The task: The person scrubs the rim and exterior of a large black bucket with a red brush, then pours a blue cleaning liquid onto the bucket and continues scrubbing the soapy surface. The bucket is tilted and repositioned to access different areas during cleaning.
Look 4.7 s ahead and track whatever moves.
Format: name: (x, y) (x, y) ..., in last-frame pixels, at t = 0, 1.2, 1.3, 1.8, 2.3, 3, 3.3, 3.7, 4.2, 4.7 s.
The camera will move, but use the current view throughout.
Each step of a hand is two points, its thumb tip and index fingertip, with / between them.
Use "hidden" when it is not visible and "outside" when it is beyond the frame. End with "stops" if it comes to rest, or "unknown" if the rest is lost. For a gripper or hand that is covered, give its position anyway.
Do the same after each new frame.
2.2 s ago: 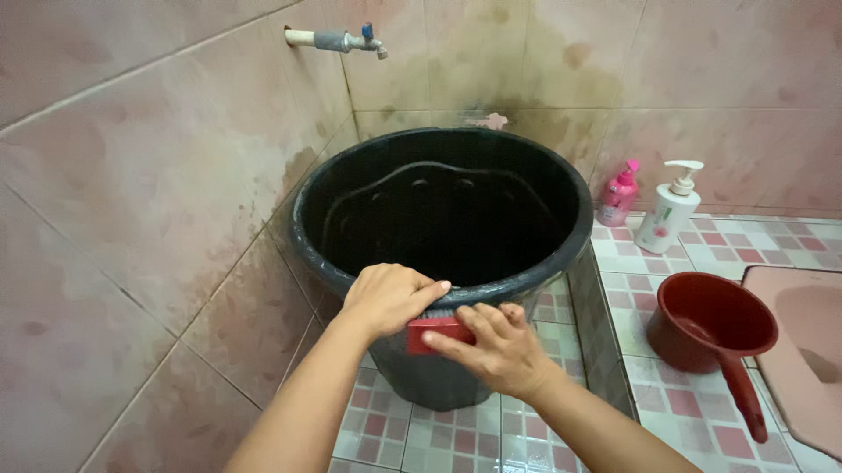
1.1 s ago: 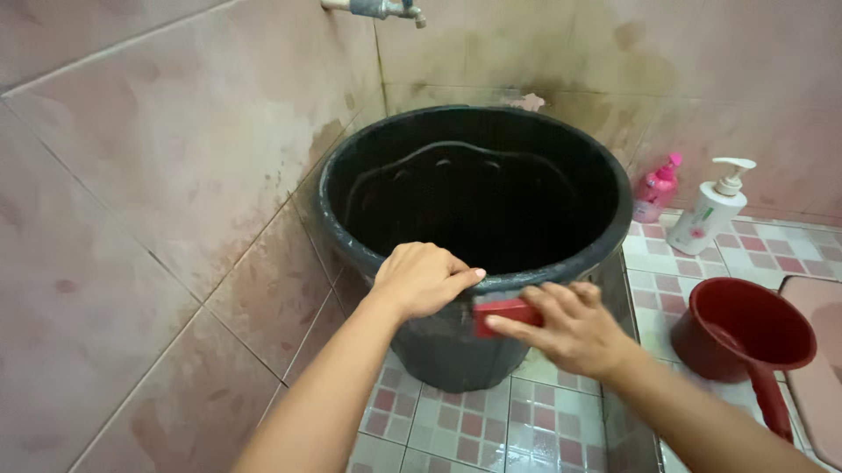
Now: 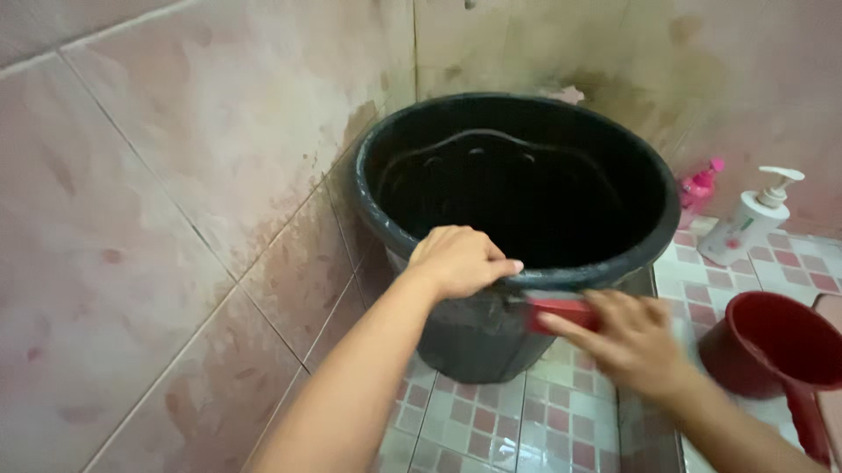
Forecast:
large black bucket: (510, 230) (505, 229) (508, 226) (512, 231) (506, 231) (510, 230) (506, 234) (503, 233) (519, 244) (520, 252)
red scrub brush: (564, 315) (487, 306) (528, 303) (492, 307) (478, 304) (498, 316) (670, 287) (697, 304) (596, 332) (506, 330)
left hand: (519, 269)/(503, 269) (513, 266)/(502, 267) (514, 264)/(501, 265) (515, 264)/(504, 265) (512, 266)/(501, 267) (516, 265)/(501, 272) (519, 263)/(504, 268) (588, 270)/(550, 270) (506, 280)/(485, 285) (504, 274)/(487, 280)
right hand: (581, 333)/(546, 321) (509, 315)/(466, 307) (546, 325)/(507, 311) (512, 315)/(469, 309) (500, 323)/(455, 313) (525, 324)/(484, 320) (678, 306)/(650, 282) (698, 327)/(712, 274) (598, 349)/(576, 322) (498, 358)/(477, 325)

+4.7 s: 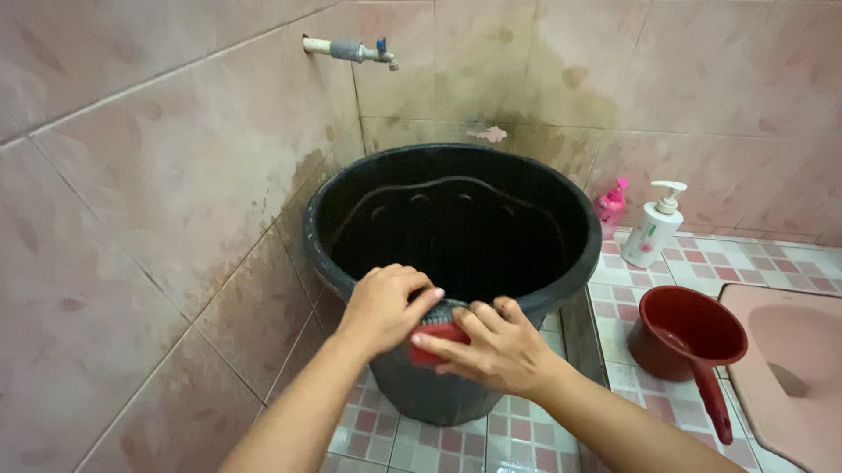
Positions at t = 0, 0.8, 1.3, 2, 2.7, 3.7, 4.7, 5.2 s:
large black bucket: (451, 272) (448, 261) (451, 262) (449, 261) (455, 263) (458, 262) (454, 271) (486, 271)
red scrub brush: (442, 342) (465, 329) (546, 329) (569, 316) (575, 322) (505, 327) (526, 314) (451, 336)
left hand: (439, 292)/(426, 299) (431, 294)/(421, 303) (427, 293)/(418, 299) (420, 290)/(409, 300) (417, 292)/(402, 301) (409, 285)/(399, 290) (429, 279)/(401, 292) (432, 280)/(414, 298)
right hand: (439, 368)/(415, 339) (471, 341)/(445, 340) (541, 349)/(515, 345) (575, 331)/(544, 326) (577, 339)/(541, 330) (525, 337)/(485, 341) (532, 332)/(502, 320) (465, 365)/(430, 348)

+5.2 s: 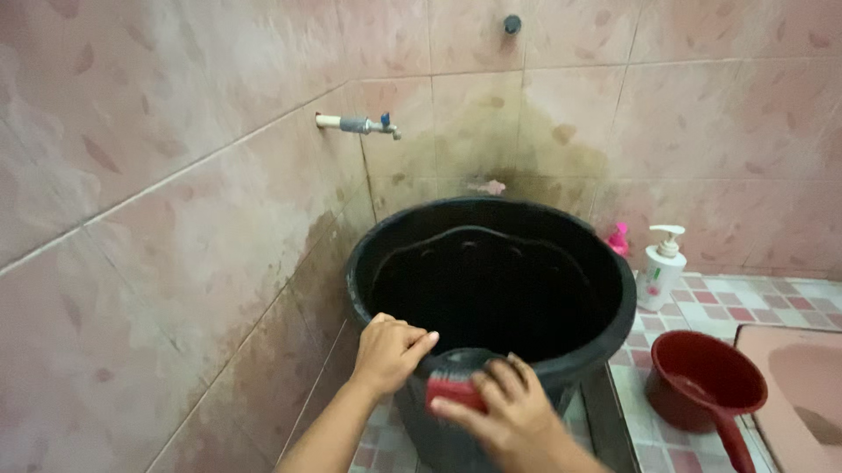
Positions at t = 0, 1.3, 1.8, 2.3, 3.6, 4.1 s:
red scrub brush: (458, 393) (447, 390) (461, 394) (596, 386) (520, 396) (542, 388)
left hand: (437, 336)/(420, 355) (446, 342)/(429, 351) (446, 341)/(432, 351) (450, 351)/(416, 361) (512, 358)/(490, 367) (474, 409)/(453, 378)
right hand: (473, 423)/(437, 406) (468, 411)/(429, 401) (478, 420)/(441, 407) (609, 402)/(572, 405) (538, 408)/(504, 410) (563, 414)/(525, 399)

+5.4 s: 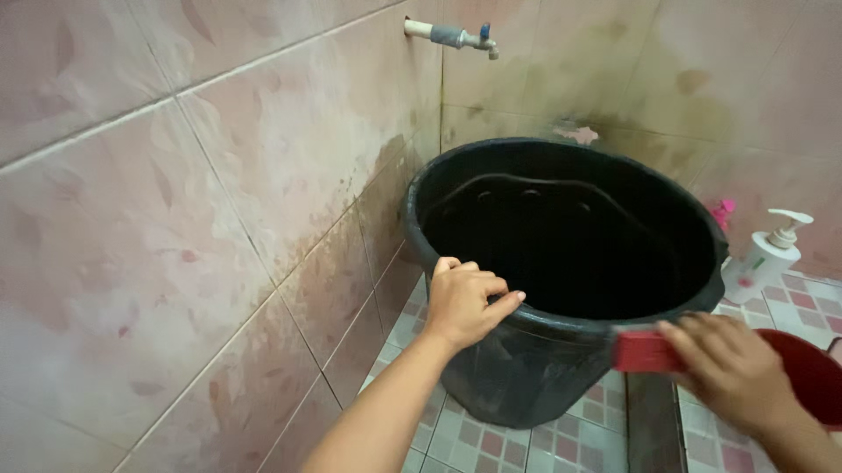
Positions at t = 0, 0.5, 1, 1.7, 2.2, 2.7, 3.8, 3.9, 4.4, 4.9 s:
red scrub brush: (654, 351) (522, 340) (514, 334) (507, 327) (704, 355) (686, 362) (608, 353) (573, 347) (647, 349) (654, 355)
left hand: (521, 297)/(501, 303) (519, 297)/(501, 301) (515, 297)/(504, 302) (513, 281)/(501, 304) (515, 293)/(495, 294) (596, 311)/(573, 327) (537, 285)/(515, 308) (535, 282)/(516, 305) (536, 290)/(502, 308) (543, 297)/(504, 311)
right hand: (665, 373)/(655, 316) (538, 359)/(507, 350) (518, 355)/(488, 340) (511, 356)/(484, 338) (728, 377)/(711, 350) (690, 387)/(703, 335) (607, 372)/(586, 351) (572, 359)/(542, 347) (647, 357)/(615, 353) (659, 373)/(628, 367)

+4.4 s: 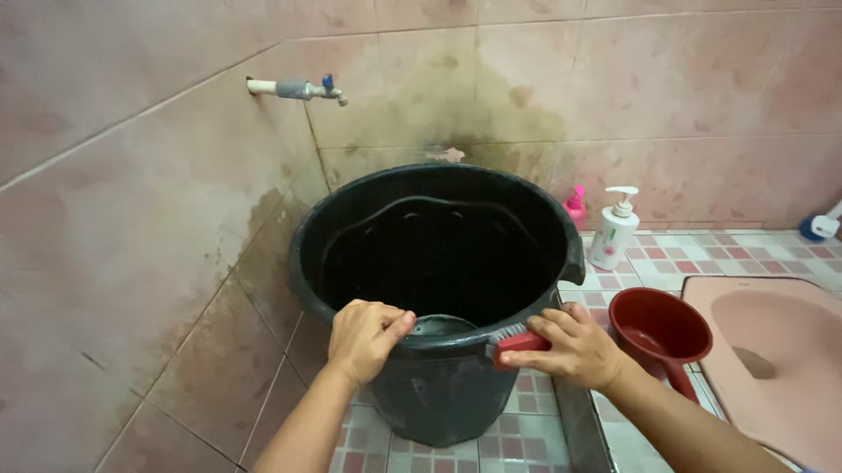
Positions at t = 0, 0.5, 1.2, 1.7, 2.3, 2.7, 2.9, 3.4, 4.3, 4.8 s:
red scrub brush: (521, 346) (531, 348) (538, 340) (541, 331) (532, 342) (422, 365) (427, 371) (426, 368) (457, 370) (611, 347)
left hand: (415, 317)/(393, 341) (421, 323)/(393, 344) (425, 327)/(396, 344) (425, 327)/(396, 345) (420, 325)/(388, 345) (421, 321)/(394, 340) (417, 317)/(398, 339) (408, 309)/(399, 337) (416, 315)/(391, 336) (448, 324)/(411, 334)
right hand: (525, 352)/(494, 358) (540, 363)/(511, 366) (547, 339)/(520, 359) (553, 332)/(521, 348) (543, 347)/(512, 353) (440, 386)/(401, 385) (445, 387)/(407, 388) (439, 391)/(401, 388) (471, 382)/(437, 388) (594, 362)/(638, 319)

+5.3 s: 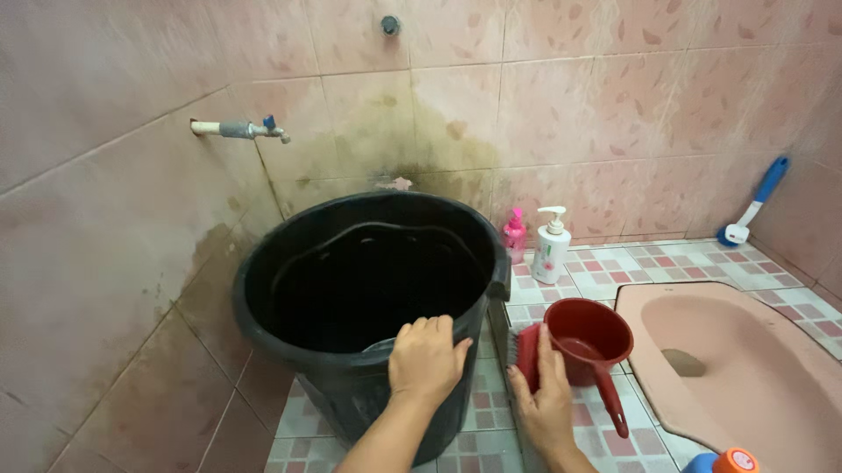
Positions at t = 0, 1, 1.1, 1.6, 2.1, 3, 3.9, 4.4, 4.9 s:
large black bucket: (374, 318) (367, 344) (370, 347) (366, 340) (370, 337) (361, 329) (364, 330) (372, 327) (359, 337)
red scrub brush: (526, 355) (398, 386) (398, 388) (408, 379) (429, 364) (371, 369) (478, 342) (480, 367) (394, 403)
left hand: (469, 345)/(449, 336) (368, 381)/(358, 388) (367, 378)/(356, 384) (368, 370)/(356, 378) (355, 365)/(345, 375) (342, 353)/(340, 370) (345, 347)/(347, 332) (454, 347)/(441, 353) (378, 375)/(383, 363)
right hand: (510, 367)/(547, 323) (386, 416)/(399, 361) (383, 418)/(397, 365) (394, 395)/(422, 350) (411, 381)/(436, 338) (353, 398)/(381, 352) (475, 368)/(486, 314) (492, 380)/(460, 335) (399, 422)/(384, 374)

